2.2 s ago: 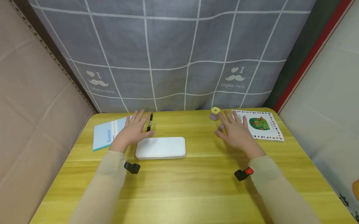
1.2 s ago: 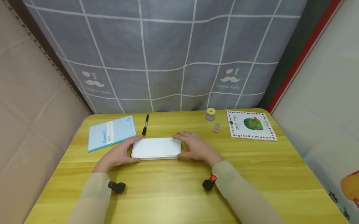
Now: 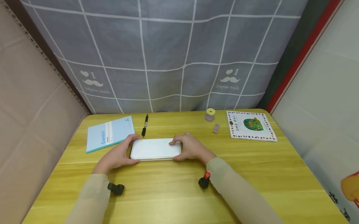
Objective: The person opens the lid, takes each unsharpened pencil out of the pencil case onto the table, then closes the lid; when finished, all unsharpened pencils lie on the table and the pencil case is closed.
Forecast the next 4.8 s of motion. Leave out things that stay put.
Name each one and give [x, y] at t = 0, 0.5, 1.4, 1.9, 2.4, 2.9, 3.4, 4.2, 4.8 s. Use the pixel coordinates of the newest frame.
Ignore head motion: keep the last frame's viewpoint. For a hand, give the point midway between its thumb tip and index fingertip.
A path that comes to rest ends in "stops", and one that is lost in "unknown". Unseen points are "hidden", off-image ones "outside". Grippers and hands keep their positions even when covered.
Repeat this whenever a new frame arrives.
white pencil case: [156, 149] [156, 149] [157, 142] stops
left hand: [139, 150] [138, 149] [134, 144] [135, 144] stops
right hand: [171, 154] [170, 151] [177, 128] [178, 135] [179, 137] [175, 136] [169, 145] [170, 147] [170, 149]

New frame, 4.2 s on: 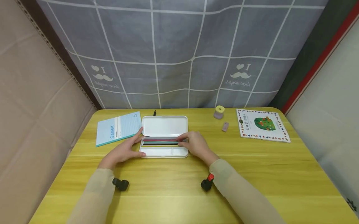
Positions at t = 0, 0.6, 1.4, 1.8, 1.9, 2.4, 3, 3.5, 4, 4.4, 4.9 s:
green pencil: [164, 142] [164, 143] [164, 145] [164, 144] [165, 142] [175, 141] [204, 135] [211, 139] stops
right hand: [176, 144] [177, 145] [177, 146] [178, 143] [179, 142] [190, 140] [217, 134] [223, 138] [223, 138] [223, 137] [214, 130]

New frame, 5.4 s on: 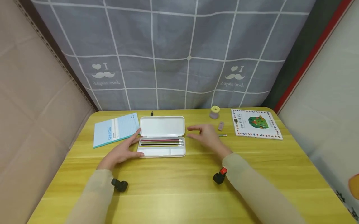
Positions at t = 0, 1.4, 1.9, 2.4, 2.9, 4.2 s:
red pencil: [162, 141] [161, 144] [161, 143] [165, 136] [174, 133] [204, 135]
right hand: [187, 133] [175, 144] [174, 142] [181, 135] [190, 132] [218, 134]

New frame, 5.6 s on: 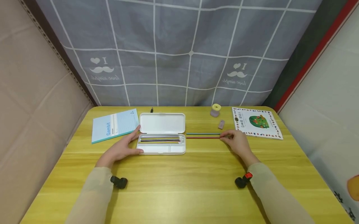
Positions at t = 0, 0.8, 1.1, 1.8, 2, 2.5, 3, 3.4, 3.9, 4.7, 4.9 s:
yellow pencil: [162, 139] [162, 139] [162, 139] [162, 139] [162, 139] [162, 139] [162, 140] [162, 140] [163, 138] [182, 129] [191, 130]
right hand: [221, 138] [206, 129] [191, 131] [174, 139] [174, 140] [174, 140] [173, 139] [174, 141] [174, 138] [197, 129] [206, 129]

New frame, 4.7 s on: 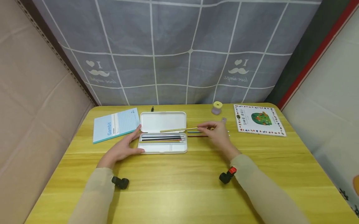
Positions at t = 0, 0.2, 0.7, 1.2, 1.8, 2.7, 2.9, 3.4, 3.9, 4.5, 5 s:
yellow pencil: [182, 129] [191, 130] [205, 132] [209, 138] [208, 140] [212, 141] stops
right hand: [198, 128] [207, 128] [223, 131] [225, 137] [222, 141] [213, 137] [203, 136] [182, 139] [176, 138] stops

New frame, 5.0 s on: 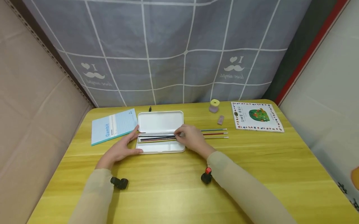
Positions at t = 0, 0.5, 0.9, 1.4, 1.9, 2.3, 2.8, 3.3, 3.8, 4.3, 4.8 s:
black pencil: [161, 138] [167, 134] [180, 134] [198, 135] [206, 138] [208, 140] [208, 140] stops
right hand: [175, 137] [184, 136] [198, 135] [214, 136] [222, 140] [223, 140] [222, 141] [219, 139] [205, 129] [179, 137] [172, 139]

